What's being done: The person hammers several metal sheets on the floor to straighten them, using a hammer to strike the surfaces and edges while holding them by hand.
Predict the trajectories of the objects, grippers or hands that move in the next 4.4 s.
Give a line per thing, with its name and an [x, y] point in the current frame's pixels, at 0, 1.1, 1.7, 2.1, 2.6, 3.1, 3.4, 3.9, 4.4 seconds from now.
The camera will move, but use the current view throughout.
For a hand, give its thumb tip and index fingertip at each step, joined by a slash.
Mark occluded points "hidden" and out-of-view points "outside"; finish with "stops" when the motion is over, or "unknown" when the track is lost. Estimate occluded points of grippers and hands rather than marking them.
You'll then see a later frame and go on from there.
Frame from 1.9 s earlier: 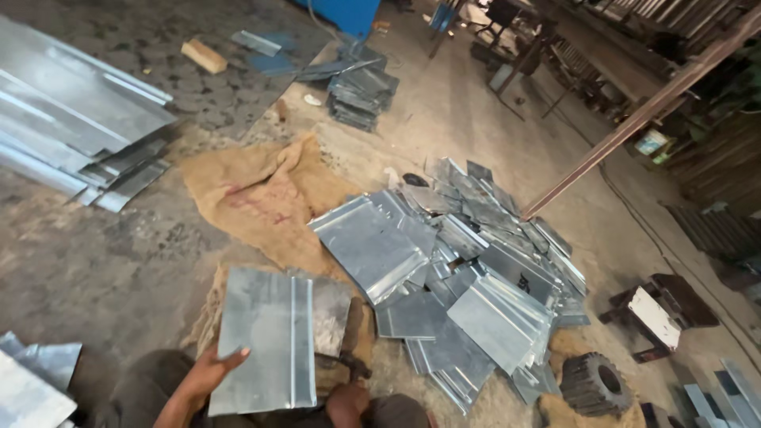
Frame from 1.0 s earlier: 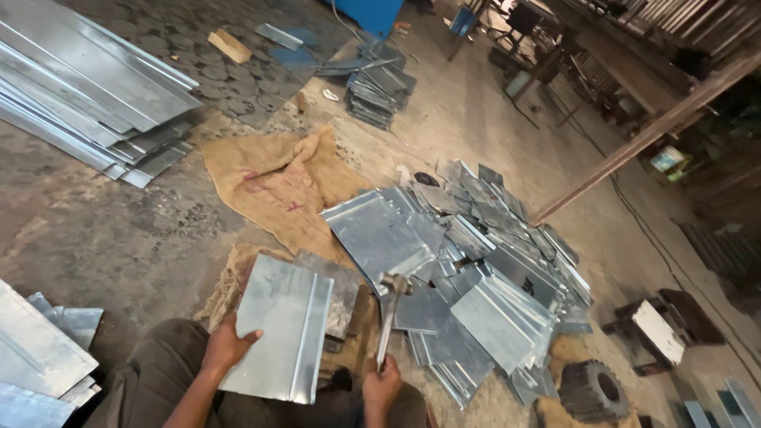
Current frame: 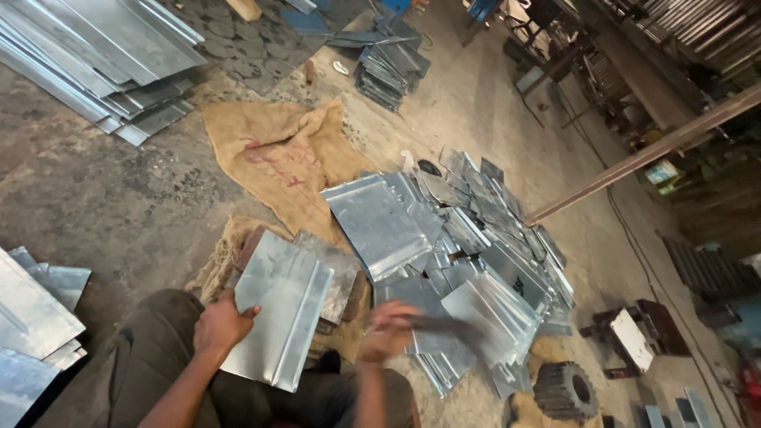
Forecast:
ribbed galvanized metal sheet: [277, 309] [277, 313] [277, 303] [279, 300] [282, 304] [285, 293] [286, 292] [288, 288] [290, 275]
ball-peen hammer: [438, 326] [375, 281] [341, 308] [521, 327] [359, 292] [440, 300] [396, 290] [361, 295] [491, 347]
left hand: [258, 310]/[232, 304] [256, 309]/[228, 302] [257, 302]/[229, 296] [260, 300]/[233, 294] [262, 300]/[234, 293] [264, 293]/[238, 288] [264, 287]/[239, 283] [268, 288]/[241, 282] [272, 277]/[244, 249]
right hand: [400, 318]/[392, 316] [370, 307]/[358, 322] [335, 319]/[344, 316] [477, 339]/[456, 321] [357, 313]/[348, 325] [413, 312]/[401, 297] [387, 314]/[387, 314] [360, 309]/[354, 314] [454, 343]/[444, 322]

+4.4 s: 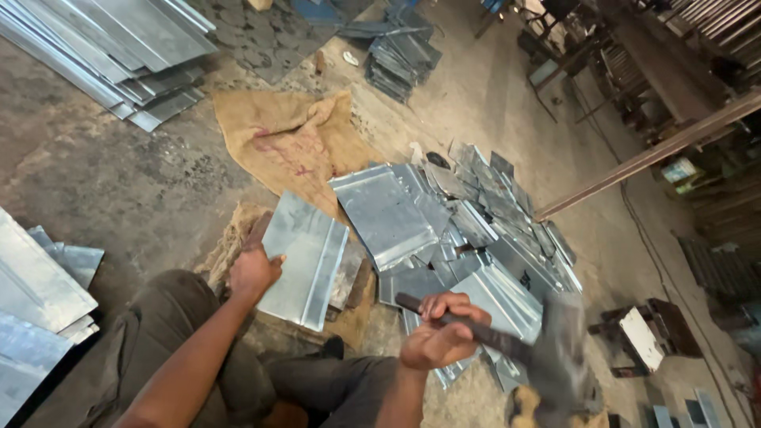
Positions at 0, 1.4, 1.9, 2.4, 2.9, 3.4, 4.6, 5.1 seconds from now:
ribbed galvanized metal sheet: [302, 260] [303, 239] [301, 238] [276, 235] [283, 252] [287, 256] stops
ball-peen hammer: [499, 341] [476, 315] [366, 290] [302, 261] [312, 287] stops
left hand: [284, 261]/[258, 232] [286, 239]/[260, 221] [285, 237]/[260, 232] [262, 247]/[234, 245] [268, 265]/[244, 262] [271, 268]/[246, 265] [276, 270]/[253, 267] [270, 268]/[249, 265]
right hand: [463, 335]/[454, 313] [450, 326]/[433, 312] [359, 313]/[356, 315] [305, 287]/[311, 268] outside outside outside outside

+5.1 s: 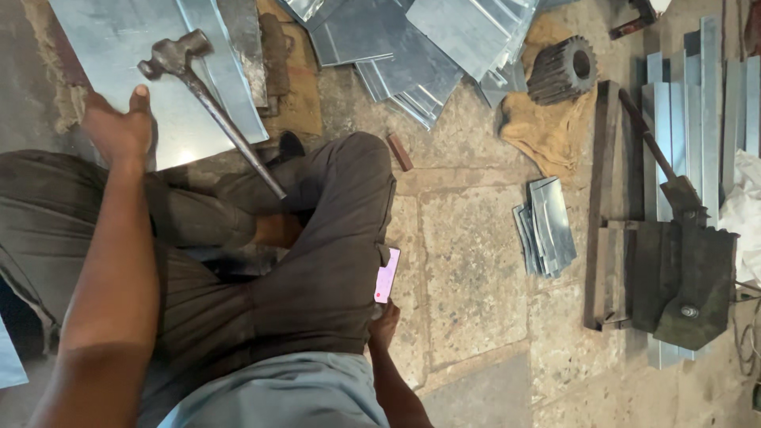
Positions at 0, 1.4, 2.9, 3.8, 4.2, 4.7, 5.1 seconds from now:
ball-peen hammer: [212, 107] [212, 107] [212, 107] [212, 107] [212, 107] [204, 103] [245, 102]
smartphone with pink screen: [385, 275] [385, 275] [388, 266] [334, 365] [314, 355] hidden hidden
left hand: [145, 93]/[111, 97] [145, 96]/[116, 103] [135, 98]/[110, 99] [145, 84]/[105, 86] [148, 79]/[90, 71] [137, 84]/[97, 82] [135, 87]/[96, 93]
right hand: [369, 302]/[392, 288] [372, 296]/[394, 285] [379, 268]/[404, 264] [316, 372]/[346, 353] [327, 317]/[351, 278] [230, 157]/[252, 131] [266, 143]/[276, 146]

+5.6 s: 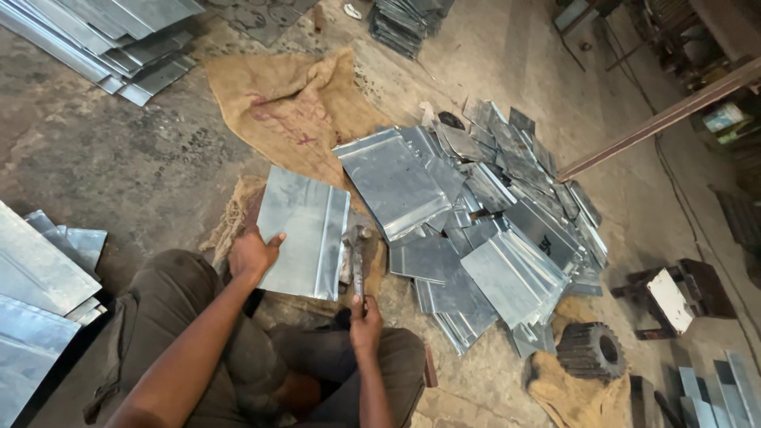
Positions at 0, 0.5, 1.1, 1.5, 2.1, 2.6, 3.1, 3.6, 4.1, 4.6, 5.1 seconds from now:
ribbed galvanized metal sheet: [302, 234] [296, 239] [300, 236] [302, 229] [313, 206] stops
ball-peen hammer: [358, 269] [349, 270] [348, 263] [355, 265] [374, 265] [364, 270] [355, 274] [356, 273] [355, 273] [423, 256] [376, 262]
left hand: [283, 236]/[255, 235] [279, 240]/[249, 231] [281, 257]/[261, 247] [282, 249]/[259, 236] [287, 224]/[265, 212] [287, 220]/[266, 194] [287, 224]/[263, 216] [288, 225]/[265, 221] stops
right hand: [356, 297]/[356, 305] [347, 297]/[351, 304] [347, 292]/[352, 296] [354, 294]/[357, 305] [366, 301]/[363, 308] [362, 299]/[363, 306] [355, 301]/[356, 309] [355, 302]/[357, 311] [354, 302]/[355, 310] [406, 281]/[413, 267] [367, 276]/[371, 275]

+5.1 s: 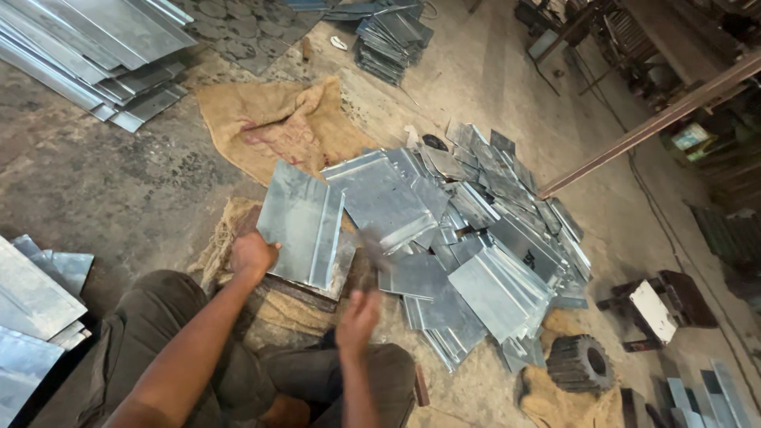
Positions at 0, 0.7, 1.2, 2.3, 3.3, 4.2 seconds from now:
ribbed galvanized metal sheet: [301, 224] [296, 240] [297, 243] [296, 244] [297, 243] [301, 228]
ball-peen hammer: [366, 278] [345, 297] [340, 299] [341, 300] [341, 303] [349, 299]
left hand: [280, 246]/[259, 246] [276, 263]/[249, 261] [278, 265]/[249, 258] [277, 265]/[252, 265] [277, 262]/[253, 261] [281, 247]/[257, 242]
right hand: [358, 292]/[361, 291] [343, 312]/[348, 305] [336, 315]/[345, 306] [336, 315]/[343, 305] [338, 318]/[344, 309] [344, 316]/[349, 310]

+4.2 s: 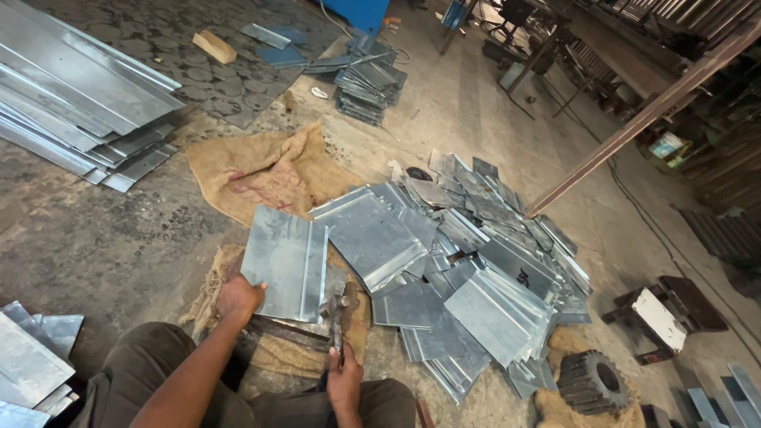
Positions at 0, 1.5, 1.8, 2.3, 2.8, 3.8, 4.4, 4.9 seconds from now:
ball-peen hammer: [337, 331] [335, 324] [330, 323] [325, 326] [321, 326] [365, 310] [370, 303] [347, 328]
left hand: [265, 285]/[241, 283] [261, 282]/[239, 284] [264, 281]/[241, 283] [262, 283]/[239, 283] [263, 282]/[243, 284] [265, 282]/[240, 249] [264, 279]/[239, 273] [265, 276]/[241, 257]
right hand: [332, 349]/[338, 342] [329, 341]/[342, 318] [326, 341]/[338, 318] [320, 348]/[332, 324] [317, 348]/[330, 328] [351, 328]/[372, 309] [359, 324]/[381, 302] [344, 338]/[356, 317]

